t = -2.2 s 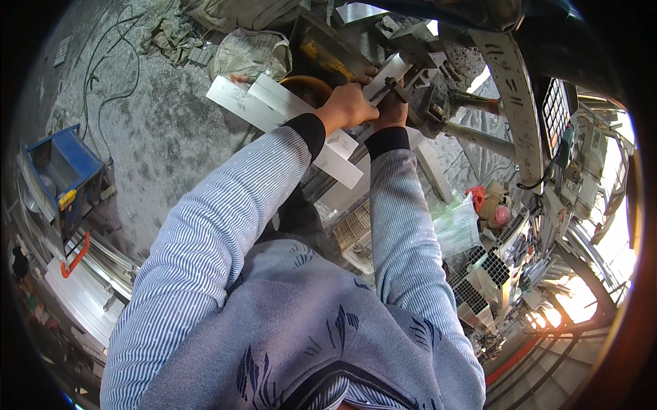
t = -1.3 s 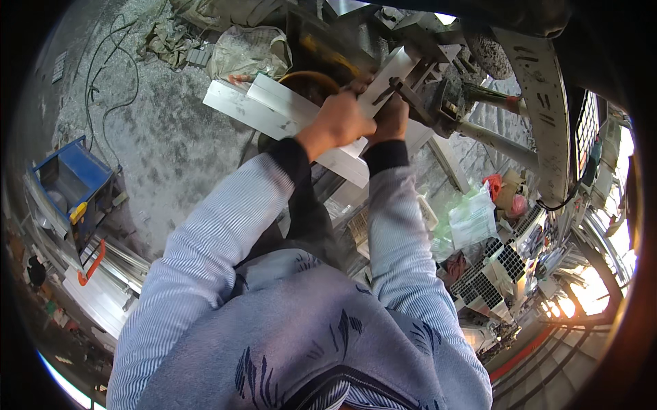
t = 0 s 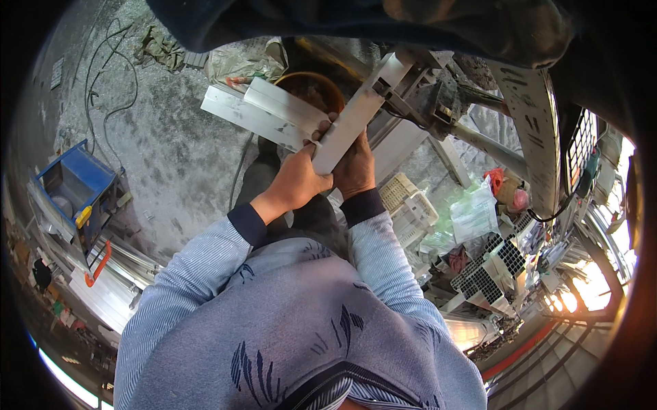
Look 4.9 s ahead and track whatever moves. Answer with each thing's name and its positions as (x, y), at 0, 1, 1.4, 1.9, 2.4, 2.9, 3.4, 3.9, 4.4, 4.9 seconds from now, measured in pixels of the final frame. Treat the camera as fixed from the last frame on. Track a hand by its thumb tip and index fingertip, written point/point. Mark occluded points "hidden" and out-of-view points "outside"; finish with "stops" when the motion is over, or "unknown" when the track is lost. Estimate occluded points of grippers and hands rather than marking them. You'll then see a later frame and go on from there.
aluminum tube with square cutouts: (358, 113) (358, 108) (360, 108) (360, 108) (362, 108) (362, 110) (360, 112) (325, 163) (328, 186) hidden
left hand: (330, 175)/(322, 155) (330, 168)/(324, 157) (334, 169)/(328, 156) (333, 164)/(327, 147) (333, 162)/(328, 146) (335, 164)/(329, 147) (333, 167)/(325, 150) (282, 235)/(274, 222) (244, 234)/(249, 212) (277, 175)/(277, 150)
right hand: (364, 122)/(333, 120) (434, 124)/(450, 107) (428, 127)/(450, 106) (359, 97)/(356, 92) (353, 93)/(351, 93) (355, 92)/(357, 93) (350, 96)/(349, 102) (292, 185)/(290, 180) (270, 249)/(259, 204) (372, 64)/(465, 20)

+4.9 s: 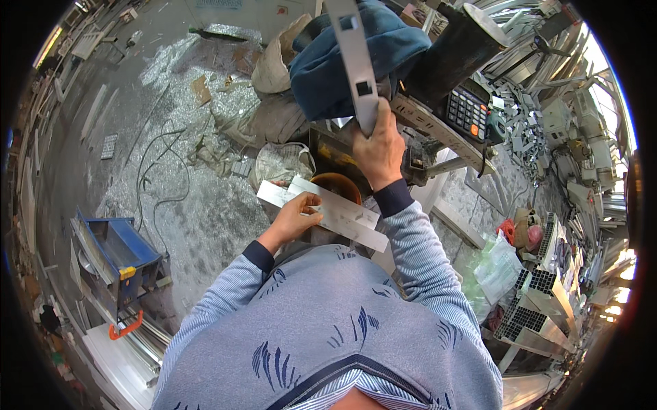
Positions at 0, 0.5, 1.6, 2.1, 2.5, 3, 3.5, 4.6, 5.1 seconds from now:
aluminum tube with square cutouts: (354, 53) (369, 199) (345, 207) (342, 211) (346, 198) (349, 195) (347, 194) (349, 192) (358, 178)
left hand: (320, 217)/(319, 203) (317, 207)/(321, 185) (318, 260)/(317, 267) (331, 269)/(323, 263) (328, 257)/(320, 250) (328, 259)/(319, 250) (325, 259)/(316, 254) (328, 251)/(320, 246) (350, 219)/(342, 212)
right hand: (357, 130)/(380, 98) (390, 248)/(399, 226) (356, 202)/(356, 197) (358, 192)/(356, 183) (360, 177)/(360, 165) (362, 176)/(361, 169) (359, 178)/(359, 171) (366, 181)/(369, 174) (366, 210)/(368, 204)

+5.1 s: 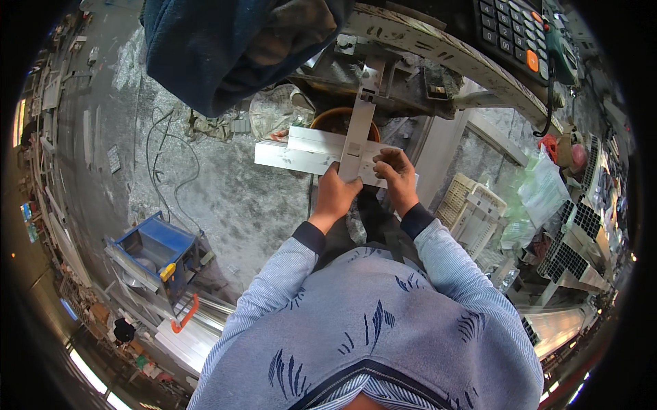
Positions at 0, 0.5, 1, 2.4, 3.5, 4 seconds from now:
left hand: (360, 178)/(350, 169) (362, 180)/(357, 168) (365, 179)/(358, 168) (371, 173)/(362, 161) (367, 178)/(357, 166) (370, 177)/(360, 169)
right hand: (379, 163)/(381, 152) (444, 112)/(449, 98) (441, 110)/(445, 88) (358, 103)/(359, 108) stops

